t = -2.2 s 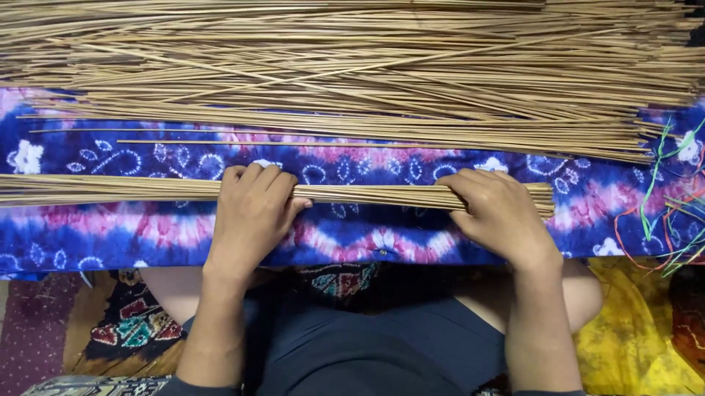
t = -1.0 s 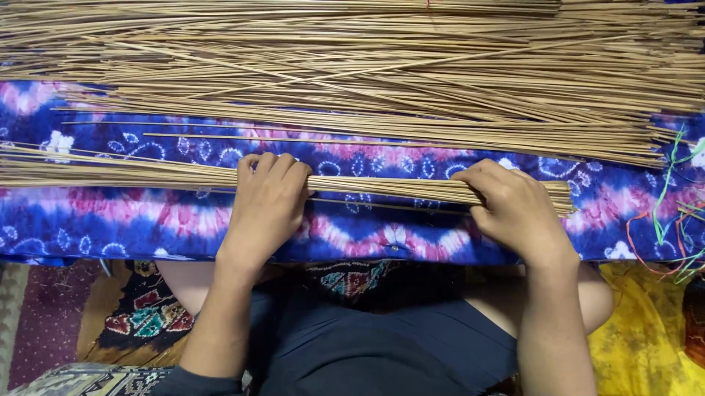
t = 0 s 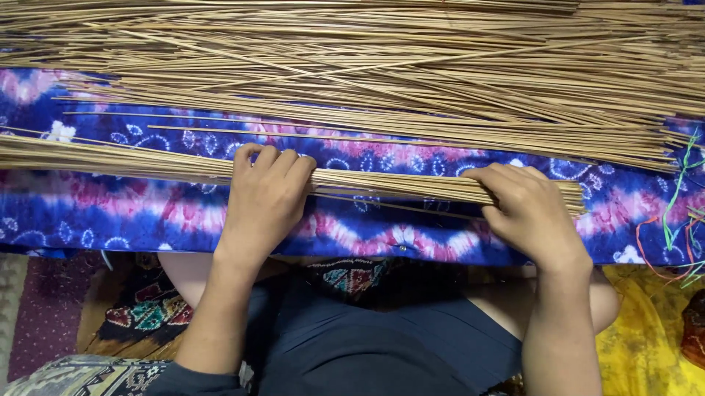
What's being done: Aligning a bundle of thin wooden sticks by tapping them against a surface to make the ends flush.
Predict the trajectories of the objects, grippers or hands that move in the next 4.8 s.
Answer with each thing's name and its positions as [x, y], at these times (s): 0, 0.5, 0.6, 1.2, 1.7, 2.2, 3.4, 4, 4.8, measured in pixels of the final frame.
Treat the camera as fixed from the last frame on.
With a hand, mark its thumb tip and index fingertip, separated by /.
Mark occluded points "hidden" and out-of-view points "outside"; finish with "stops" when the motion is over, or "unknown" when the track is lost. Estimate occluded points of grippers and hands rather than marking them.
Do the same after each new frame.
bundle of thin wooden sticks: [319, 178] [309, 182] [309, 179] [323, 185] [321, 185] [320, 183] [317, 190] [319, 191] [328, 191]
left hand: [305, 170]/[307, 165] [275, 164]/[280, 172] [284, 159]/[281, 169] [308, 191]/[300, 178] [306, 192]/[302, 178] [312, 187]/[306, 179] [363, 198]/[358, 204] [311, 160]/[309, 155] [322, 200]/[316, 188]
right hand: [492, 206]/[467, 171] [498, 212]/[471, 176] [496, 213]/[470, 175] [528, 216]/[495, 176] [496, 208]/[479, 180] [498, 207]/[480, 182] [500, 224]/[474, 186] [506, 219]/[474, 191] [506, 223]/[483, 189]

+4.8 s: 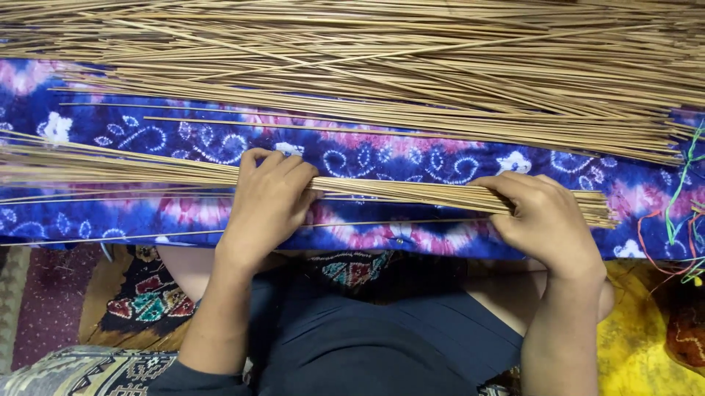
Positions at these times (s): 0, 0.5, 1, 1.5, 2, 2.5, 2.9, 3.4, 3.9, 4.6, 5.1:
left hand: [318, 194]/[312, 183] [313, 190]/[306, 181] [312, 187]/[306, 179] [308, 181]/[305, 177] [307, 182]/[308, 172] [304, 180]/[305, 174] [313, 188]/[306, 179] [317, 190]/[314, 177] [316, 188]/[312, 177] [307, 186]/[307, 179] [306, 183]/[310, 175]
right hand: [503, 217]/[480, 182] [490, 205]/[475, 185] [493, 206]/[471, 175] [487, 209]/[479, 191] [491, 206]/[474, 181] [494, 206]/[467, 174] [493, 205]/[467, 178] [492, 204]/[469, 179] [484, 201]/[469, 178] [479, 216]/[467, 189] [480, 212]/[466, 189]

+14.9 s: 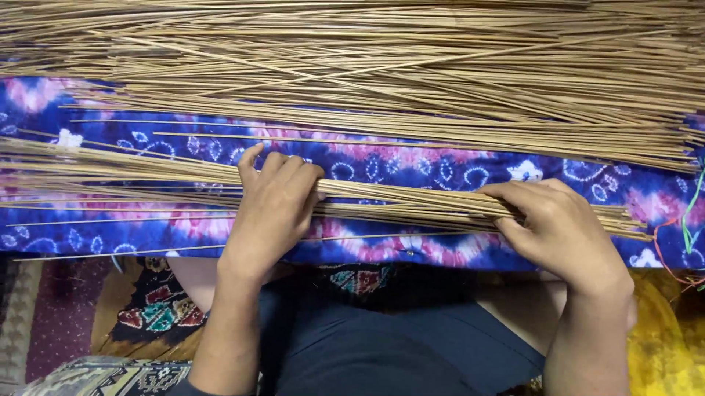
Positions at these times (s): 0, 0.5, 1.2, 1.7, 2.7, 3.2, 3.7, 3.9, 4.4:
right hand: [505, 223]/[485, 191] [498, 228]/[487, 195] [501, 222]/[483, 190] [503, 223]/[481, 193] [497, 221]/[485, 192] [498, 222]/[484, 189] [501, 224]/[483, 190] [496, 222]/[482, 194] [493, 215]/[479, 193]

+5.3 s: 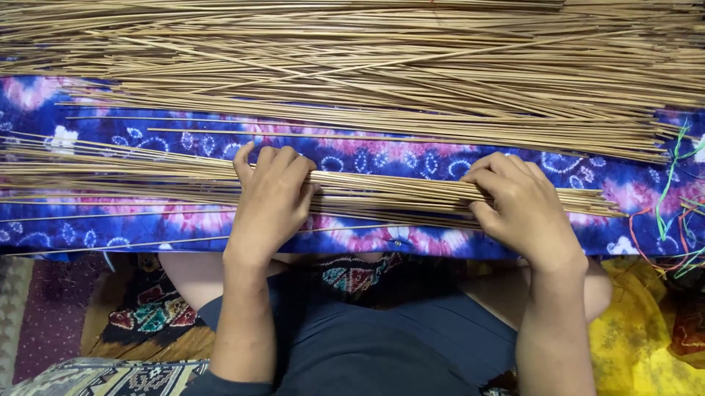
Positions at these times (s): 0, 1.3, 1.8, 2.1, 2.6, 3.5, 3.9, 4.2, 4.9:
left hand: [310, 188]/[311, 174] [298, 182]/[299, 174] [298, 187]/[301, 178] [298, 178]/[300, 176] [305, 184]/[304, 175] [306, 192]/[307, 181] [312, 189]/[309, 180] [312, 188]/[311, 182] [300, 191]/[302, 184]
right hand: [478, 202]/[466, 180] [481, 210]/[456, 178] [470, 212]/[458, 182] [475, 209]/[462, 181] [464, 208]/[454, 188] [478, 213]/[462, 196] [479, 215]/[463, 197] [481, 215]/[465, 199] [458, 221]/[451, 200]

